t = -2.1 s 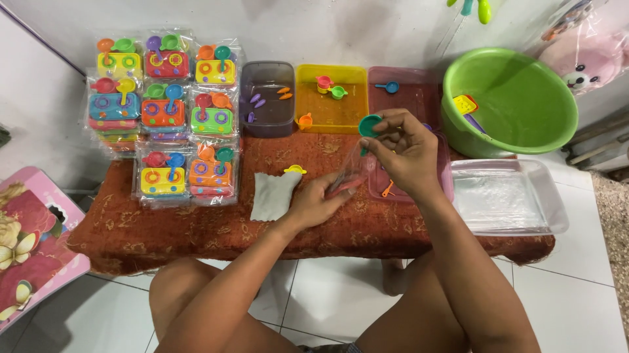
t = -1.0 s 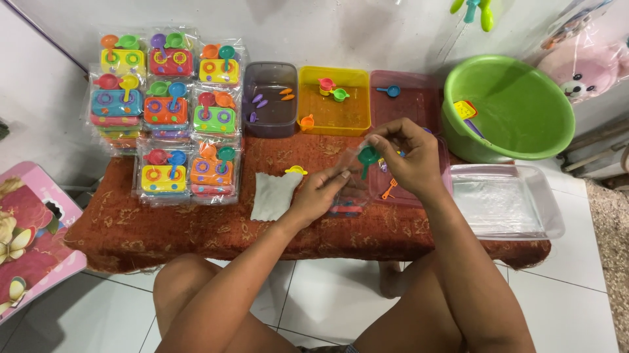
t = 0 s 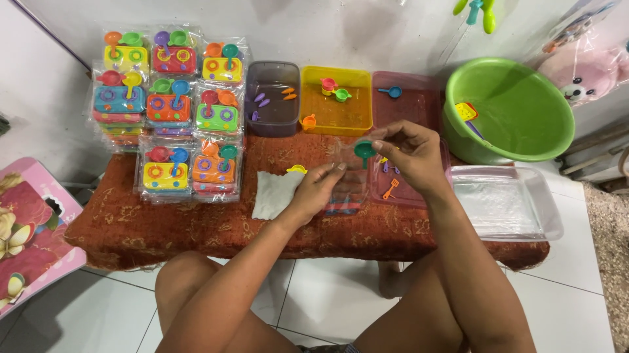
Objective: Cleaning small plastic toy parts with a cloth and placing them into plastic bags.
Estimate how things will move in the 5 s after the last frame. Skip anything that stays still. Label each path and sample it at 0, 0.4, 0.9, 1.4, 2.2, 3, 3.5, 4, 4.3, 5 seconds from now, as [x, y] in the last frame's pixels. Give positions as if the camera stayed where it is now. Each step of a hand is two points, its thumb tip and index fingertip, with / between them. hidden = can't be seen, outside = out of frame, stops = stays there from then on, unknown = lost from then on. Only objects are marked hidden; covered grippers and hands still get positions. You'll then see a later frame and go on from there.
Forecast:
teal toy frying pan: [364, 149] [366, 165] [356, 160] [367, 150] [333, 156] [338, 151] [339, 152] [338, 153] [337, 153] [347, 150]
clear plastic bag: [350, 173] [353, 169] [348, 164] [355, 144] [334, 122] [335, 115] [333, 114] [333, 117] [333, 119] [342, 128]
red toy stove: [343, 202] [344, 204] [343, 194] [341, 186] [340, 169] [340, 172] stops
left hand: [349, 166]/[359, 170] [356, 172]/[362, 178] [343, 155]/[348, 149] [346, 199]/[347, 168] [347, 169]/[346, 150] [328, 157]/[331, 160] [326, 149]/[332, 157] [327, 146]/[338, 153] [323, 156]/[328, 158] [329, 154]/[336, 150]
right hand: [374, 147]/[378, 138] [379, 147]/[383, 137] [363, 157]/[364, 148] [372, 142]/[376, 137] [359, 165]/[360, 147] [360, 165]/[359, 150] [361, 157]/[360, 152] [360, 163]/[355, 137] [355, 167]/[354, 129] [359, 151]/[353, 132]

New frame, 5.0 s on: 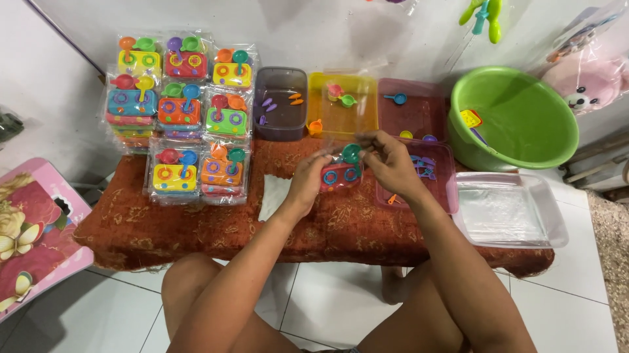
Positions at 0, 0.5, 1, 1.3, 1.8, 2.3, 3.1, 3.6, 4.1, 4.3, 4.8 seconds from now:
teal toy frying pan: [351, 154] [334, 148] [308, 136] [311, 139] [349, 189] [362, 204] [362, 207] [359, 201] [360, 186] [358, 185] [363, 180]
clear plastic bag: [346, 132] [329, 117] [293, 100] [301, 101] [353, 156] [374, 174] [370, 180] [364, 163] [360, 142] [358, 141] [366, 138]
red toy stove: [340, 176] [330, 168] [304, 160] [303, 163] [333, 205] [346, 216] [345, 213] [348, 199] [348, 190] stops
yellow toy pot: hidden hidden hidden hidden [400, 101] [402, 127] [385, 157] [365, 184] [358, 167] stops
left hand: [333, 158]/[340, 153] [322, 156]/[322, 155] [288, 135]/[295, 135] [290, 133]/[303, 129] [339, 178]/[348, 177] [356, 196]/[361, 192] [355, 212]/[359, 193] [356, 195]/[355, 177] [353, 184]/[351, 165] [355, 182]/[352, 166] [360, 182]/[357, 166]
right hand: [363, 155]/[357, 136] [350, 163]/[354, 127] [304, 187]/[302, 184] [302, 185]/[303, 177] [419, 107]/[404, 94] [390, 142]/[401, 129] [391, 144]/[391, 149] [386, 149]/[401, 99] [364, 178]/[367, 166] [361, 178]/[368, 166] [360, 167]/[363, 156]

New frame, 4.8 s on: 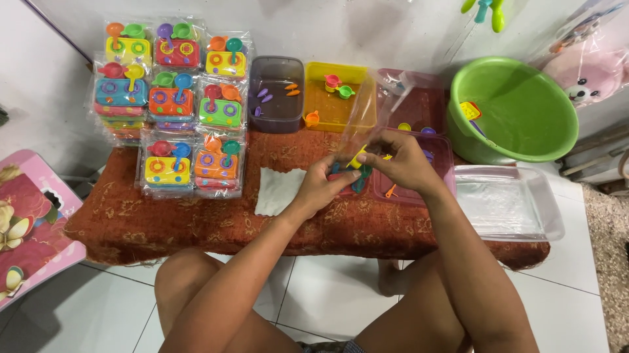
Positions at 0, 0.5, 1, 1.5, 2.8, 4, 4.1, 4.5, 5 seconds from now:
teal toy frying pan: [363, 175] [364, 175] [362, 176] [362, 170] [362, 170] [369, 158] [369, 158] [369, 165] [373, 167]
yellow toy pot: [357, 159] [355, 160] [349, 158] [352, 156] [347, 153] [350, 151] [348, 149] [351, 157] [356, 159]
left hand: [360, 176]/[356, 160] [362, 172]/[358, 162] [361, 172]/[353, 160] [353, 158]/[355, 154] [356, 165]/[351, 157] [348, 161]/[348, 143] [347, 159]/[348, 142] [352, 176]/[356, 146] [350, 182]/[352, 148]
right hand: [360, 160]/[364, 150] [358, 160]/[364, 152] [360, 162]/[361, 146] [364, 156]/[367, 146] [359, 156]/[363, 146] [362, 167]/[368, 114] [358, 161]/[366, 138] [364, 149]/[369, 140] [364, 148]/[368, 132]

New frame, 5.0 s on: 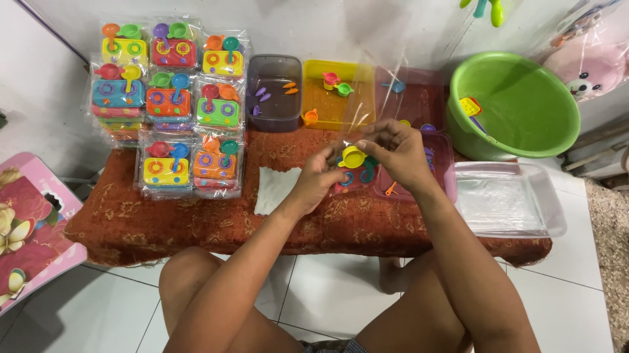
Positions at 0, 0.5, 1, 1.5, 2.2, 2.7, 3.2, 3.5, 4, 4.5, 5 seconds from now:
teal toy frying pan: [370, 165] [370, 162] [366, 156] [363, 149] [354, 148] [352, 147] [368, 145] [357, 127] [322, 104] [146, 137] [154, 156]
clear plastic bag: [364, 127] [357, 128] [353, 127] [350, 131] [341, 125] [342, 140] [354, 144] [343, 131] [310, 116] [135, 150] [142, 166]
red toy stove: [354, 178] [352, 180] [349, 173] [349, 159] [340, 158] [338, 156] [353, 167] [346, 152] [314, 135] [138, 162] [145, 177]
yellow toy pot: [353, 157] [349, 161] [344, 157] [342, 148] [333, 146] [332, 147] [346, 145] [335, 131] [298, 110] [121, 139] [129, 155]
left hand: [347, 180]/[349, 146] [352, 161]/[353, 153] [338, 146]/[349, 147] [331, 133]/[332, 129] [326, 137]/[321, 123] [322, 137]/[323, 137] [347, 163]/[337, 131] [338, 151]/[324, 123] [298, 139]/[289, 117] [120, 163]/[111, 144] [123, 175]/[116, 159]
right hand: [360, 146]/[364, 130] [386, 122]/[385, 123] [379, 137]/[382, 130] [378, 128]/[385, 117] [367, 135]/[375, 123] [371, 137]/[373, 130] [379, 127]/[394, 100] [358, 157]/[364, 118] [365, 141]/[358, 131] [380, 132]/[374, 133] [365, 144]/[361, 141]

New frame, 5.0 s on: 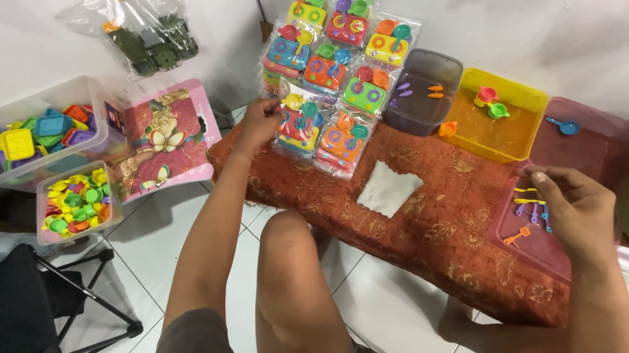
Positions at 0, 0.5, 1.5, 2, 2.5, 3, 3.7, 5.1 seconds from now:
teal toy frying pan: [310, 110] [356, 119] [384, 117] stops
clear plastic bag: [299, 116] [345, 125] [370, 124] stops
red toy stove: [297, 126] [340, 134] [366, 129] stops
yellow toy pot: [293, 102] [340, 111] [369, 107] stops
grey and lilac cloth: [388, 189] [388, 189] [400, 193] [404, 190] [414, 186] [506, 158] [502, 149] [527, 165]
purple toy stove: outside outside outside outside outside outside [555, 151] [615, 147]
left hand: [282, 117]/[280, 102] [328, 128]/[323, 109] [396, 196]/[400, 183] [401, 189]/[402, 176] [396, 187]/[406, 179] [456, 150]/[481, 155] [462, 116]/[504, 119] [496, 122]/[503, 125]
right hand: [540, 179]/[534, 173] [533, 184]/[527, 177] outside outside outside outside [502, 172]/[538, 138] [579, 169]/[593, 140]

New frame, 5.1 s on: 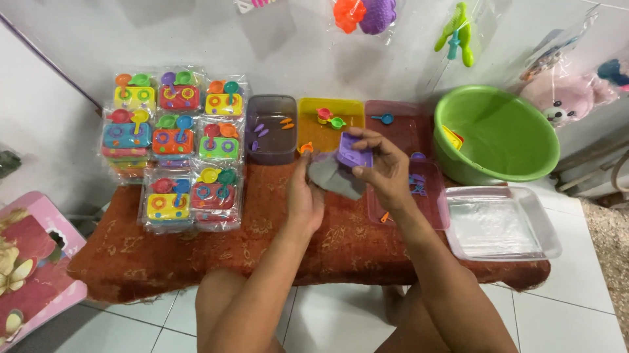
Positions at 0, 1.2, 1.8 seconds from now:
grey and lilac cloth: [334, 176] [321, 180] [329, 191]
purple toy stove: [355, 152] [341, 163] [352, 161]
left hand: [304, 153]/[315, 150] [304, 153]/[329, 146] [312, 155]/[339, 158]
right hand: [351, 172]/[353, 148] [328, 191]/[331, 161] [342, 188]/[344, 161]

